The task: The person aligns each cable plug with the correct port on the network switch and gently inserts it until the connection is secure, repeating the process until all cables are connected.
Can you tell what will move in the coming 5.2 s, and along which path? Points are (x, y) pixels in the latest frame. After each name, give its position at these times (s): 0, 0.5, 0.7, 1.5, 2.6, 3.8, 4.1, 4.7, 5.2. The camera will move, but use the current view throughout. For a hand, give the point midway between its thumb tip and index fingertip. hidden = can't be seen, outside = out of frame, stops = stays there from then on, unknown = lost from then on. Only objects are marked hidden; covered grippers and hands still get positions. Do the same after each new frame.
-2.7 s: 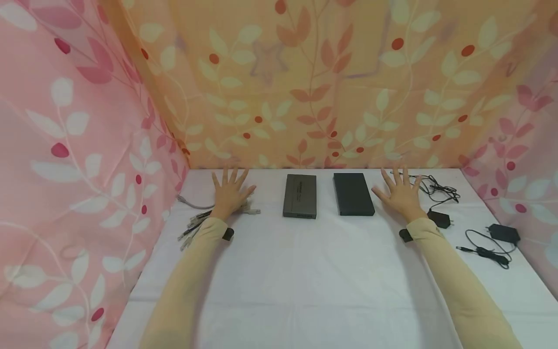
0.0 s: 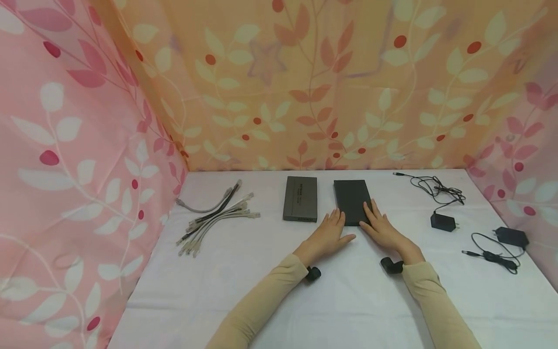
black network switch: (353, 202) (352, 206) (351, 207) (347, 213) (341, 217) (339, 224) (338, 226) stops

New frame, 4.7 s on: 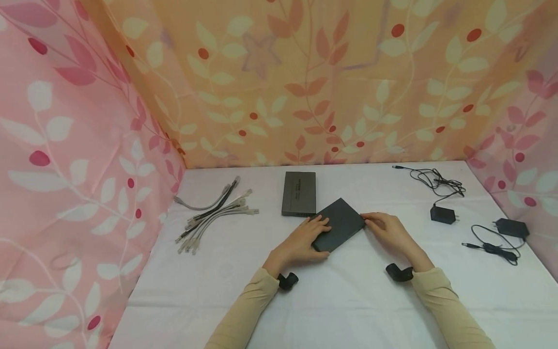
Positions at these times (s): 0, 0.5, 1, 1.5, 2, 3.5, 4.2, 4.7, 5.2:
black power adapter with cord: (439, 185) (439, 185) (439, 185) (441, 185) (442, 184) (446, 192) (440, 192) (431, 195) (418, 200)
right hand: (365, 219) (387, 193) (403, 175) (407, 178) (407, 174) (403, 181) (399, 179) (391, 194) (380, 213)

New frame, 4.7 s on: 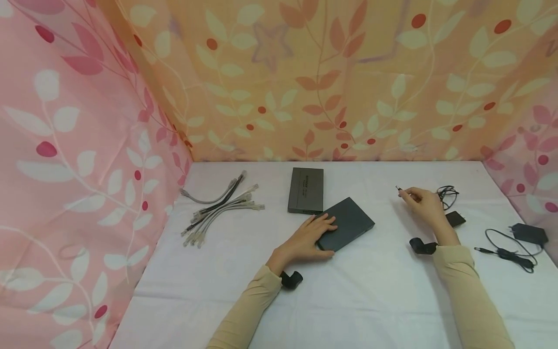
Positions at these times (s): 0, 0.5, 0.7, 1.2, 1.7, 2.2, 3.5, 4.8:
black power adapter with cord: (446, 198) (432, 203) (427, 204) (416, 209) (410, 211) (406, 213) stops
right hand: (402, 195) (390, 214) (386, 220) (384, 235) (380, 240) (375, 242) (371, 242) (370, 238)

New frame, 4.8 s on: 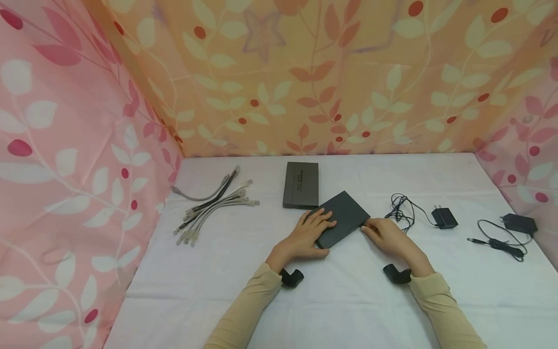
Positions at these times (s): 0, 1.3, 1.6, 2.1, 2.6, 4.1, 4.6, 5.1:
black network switch: (339, 219) (338, 221) (341, 221) (345, 221) (351, 220) (364, 216) stops
black power adapter with cord: (402, 208) (428, 212) stops
left hand: (332, 237) (319, 232) (326, 234) (337, 236) (350, 246) (378, 261) (352, 246) (298, 214)
right hand: (366, 233) (361, 216) (361, 217) (362, 211) (362, 204) (359, 197) (360, 218) (357, 229)

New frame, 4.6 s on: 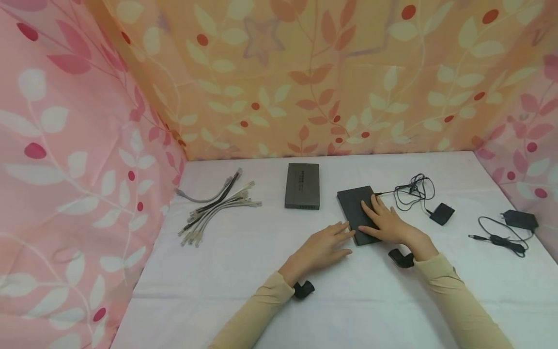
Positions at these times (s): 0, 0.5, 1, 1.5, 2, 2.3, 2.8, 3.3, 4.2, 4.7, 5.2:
black network switch: (361, 214) (361, 213) (362, 214) (363, 213) (363, 213) (363, 213) (364, 214) (359, 212) (349, 204) (341, 199) (341, 199)
short gray ethernet cable: (219, 208) (219, 208) (219, 208) (219, 211) (225, 236) (268, 204) (295, 215) (329, 224) (338, 223) (324, 216) (320, 211)
left hand: (353, 243) (299, 213) (261, 206) (256, 207) (263, 205) (270, 206) (296, 216) (332, 227) (343, 217) (335, 211) (330, 208)
right hand: (361, 217) (358, 228) (361, 228) (363, 228) unknown

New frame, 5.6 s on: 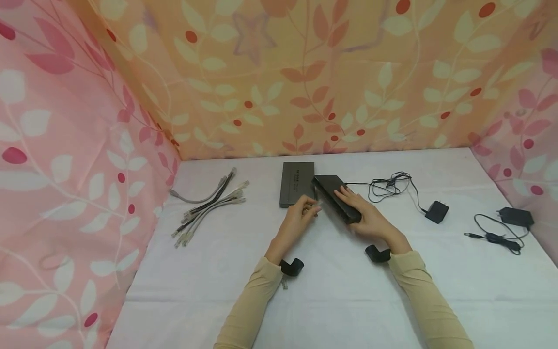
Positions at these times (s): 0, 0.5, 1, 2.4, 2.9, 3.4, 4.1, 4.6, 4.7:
short gray ethernet cable: (308, 210) (310, 211) (321, 216) (307, 295) (311, 296) (313, 297) (307, 261) stops
left hand: (319, 207) (318, 210) (329, 216) (343, 225) (346, 226) (347, 225) (344, 231) stops

